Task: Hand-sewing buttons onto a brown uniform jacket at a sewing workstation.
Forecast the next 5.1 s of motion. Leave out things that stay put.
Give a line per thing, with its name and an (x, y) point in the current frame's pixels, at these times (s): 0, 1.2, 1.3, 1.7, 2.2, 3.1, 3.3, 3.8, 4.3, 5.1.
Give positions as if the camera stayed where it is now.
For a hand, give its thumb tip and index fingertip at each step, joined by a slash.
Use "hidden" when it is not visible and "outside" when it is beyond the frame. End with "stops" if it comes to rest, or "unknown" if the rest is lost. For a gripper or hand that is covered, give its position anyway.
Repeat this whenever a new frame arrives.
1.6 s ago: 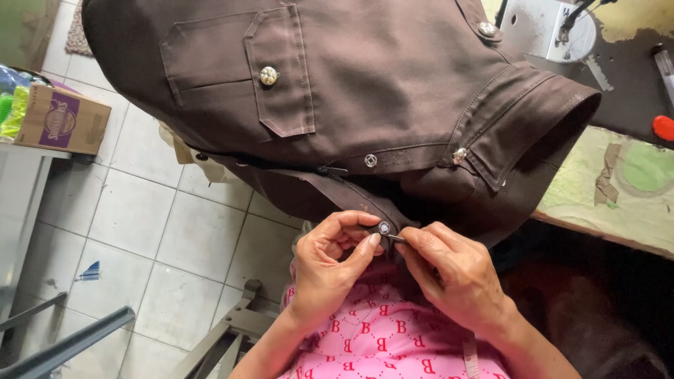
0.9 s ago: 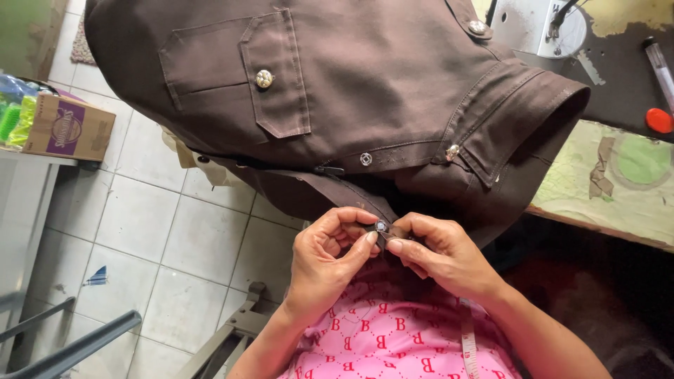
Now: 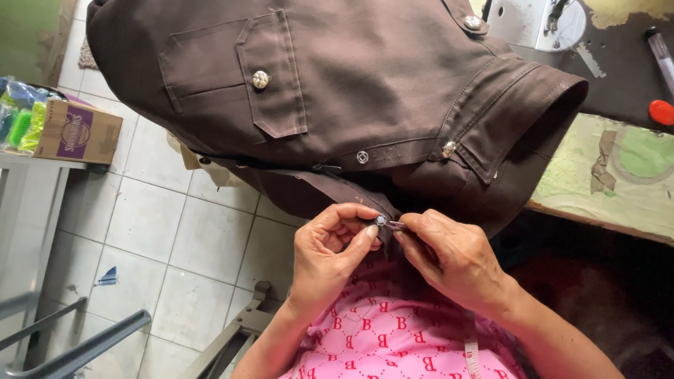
small black thread snips: (402, 226) (401, 230) (398, 224) (394, 223) (393, 220) (390, 222) (390, 222) (395, 221) (392, 223) (403, 245)
right hand: (400, 236)/(400, 228) (392, 229)/(388, 227) (396, 228)/(389, 223) (393, 226)/(384, 220) (398, 226)/(390, 220) (388, 226)/(382, 225) (389, 227)/(387, 228) (400, 231)/(397, 220) (394, 229)/(386, 225) (400, 254)/(398, 241)

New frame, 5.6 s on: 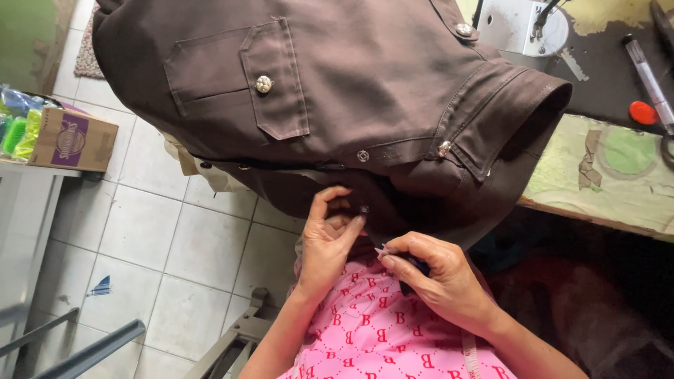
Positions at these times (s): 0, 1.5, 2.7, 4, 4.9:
small black thread snips: (398, 257) (410, 238) (403, 232) (390, 230) (387, 229)
left hand: (364, 218)/(348, 192) (382, 220)/(373, 206) (377, 226)/(369, 210) (373, 228)/(367, 215) (361, 226)/(353, 208)
right hand: (386, 260)/(384, 257) (397, 236)/(396, 229) (394, 234)/(396, 225) (389, 236)/(382, 231) (383, 235)/(383, 230)

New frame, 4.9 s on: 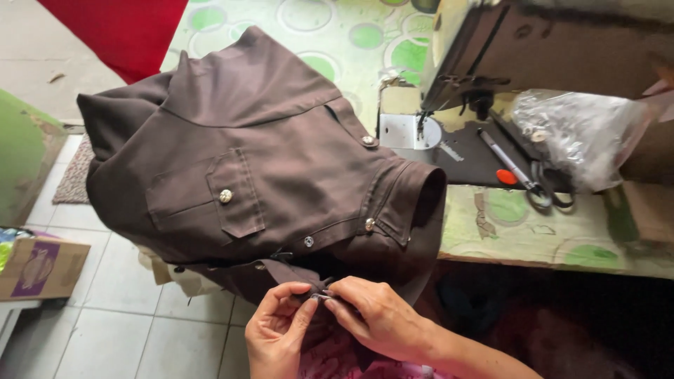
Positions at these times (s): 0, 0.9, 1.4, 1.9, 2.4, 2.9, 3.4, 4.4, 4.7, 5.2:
small black thread snips: (331, 299) (348, 302) (351, 300) (345, 292) (338, 293) (338, 295) (336, 295) (338, 300) stops
left hand: (315, 302)/(306, 287) (326, 298)/(319, 286) (330, 299)/(323, 286) (325, 300)/(318, 287) (324, 303)/(318, 289) (323, 304)/(320, 291) (324, 308)/(323, 295) (324, 299)/(324, 292) (325, 301)/(324, 295) (327, 305)/(327, 296)
right hand: (328, 305)/(329, 301) (341, 305)/(341, 302) (345, 304)/(345, 299) (341, 300)/(338, 287) (339, 302)/(337, 289) (342, 301)/(338, 293) (339, 306)/(333, 298) (346, 300)/(335, 295) (343, 305)/(333, 304) (349, 304)/(351, 302)

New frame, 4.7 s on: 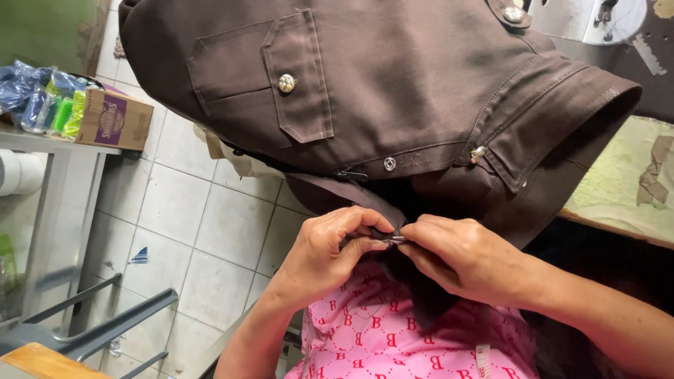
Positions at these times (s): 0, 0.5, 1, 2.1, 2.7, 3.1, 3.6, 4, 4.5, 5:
small black thread snips: (401, 239) (400, 241) (442, 239) (429, 245) (440, 256) (417, 256) (416, 249) (417, 242) stops
left hand: (386, 238)/(387, 231) (387, 242)/(390, 233) (395, 236)/(398, 219) (406, 240)/(398, 220) (404, 237)/(404, 228) (401, 239)/(395, 230) (400, 239)/(394, 231) (405, 236)/(390, 240) (402, 241)/(383, 246) (392, 234)/(383, 214)
right hand: (406, 246)/(394, 241) (413, 244)/(416, 242) (427, 241)/(429, 237) (421, 233)/(415, 231) (430, 269)/(428, 258) (409, 266)/(412, 276) (412, 256)/(405, 269) (415, 248)/(407, 262) (412, 249)/(412, 270) (408, 248)/(411, 262)

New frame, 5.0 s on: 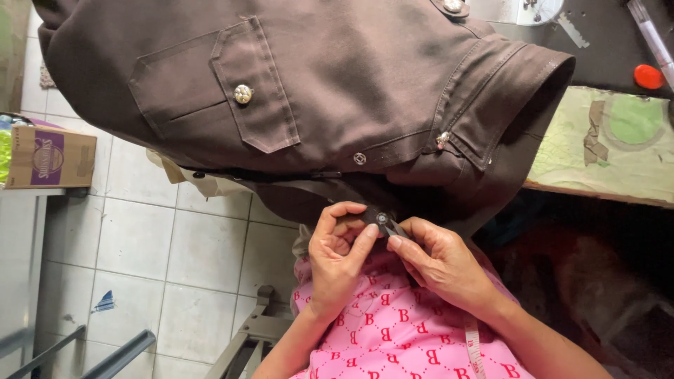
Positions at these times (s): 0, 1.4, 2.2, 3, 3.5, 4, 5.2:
brown uniform jacket: (332, 107) (334, 105) (337, 106) (342, 107) (343, 108) (343, 105) (346, 104)
small black thread snips: (396, 230) (417, 246) (406, 236) (412, 230) (414, 228) (418, 228) (418, 223)
left hand: (374, 228)/(362, 209) (382, 211)/(384, 214) (387, 221)/(380, 220) (394, 219)/(390, 225) (394, 216)/(390, 218) (397, 216)/(393, 216) (399, 217)/(396, 216)
right hand: (391, 239)/(397, 252) (410, 260)/(409, 243) (401, 243)/(401, 263) (407, 244)/(412, 246) (413, 245)/(410, 245) (413, 238)/(420, 251) (418, 234)/(411, 258)

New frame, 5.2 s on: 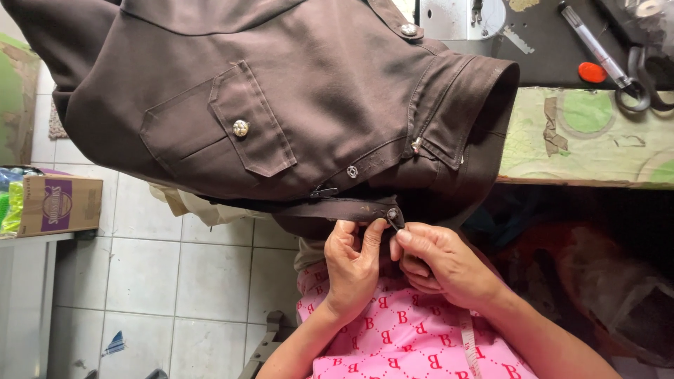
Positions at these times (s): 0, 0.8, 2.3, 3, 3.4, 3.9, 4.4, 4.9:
small black thread snips: (399, 225) (402, 244) (420, 234) (418, 232) (417, 230) (410, 231) (416, 239) (413, 241)
left hand: (380, 220)/(378, 221) (370, 227)/(375, 218) (391, 216)/(397, 213) (391, 220)/(400, 222) (388, 223)/(391, 224) (389, 229)/(393, 226) (388, 231)/(401, 228) (389, 234)/(392, 225)
right hand: (400, 235)/(396, 258) (395, 256)/(402, 258) (421, 240)/(415, 227) (412, 240)/(406, 235) (414, 238)/(411, 223) (408, 237)/(410, 235) (413, 247)/(414, 237) (408, 247)/(411, 237)

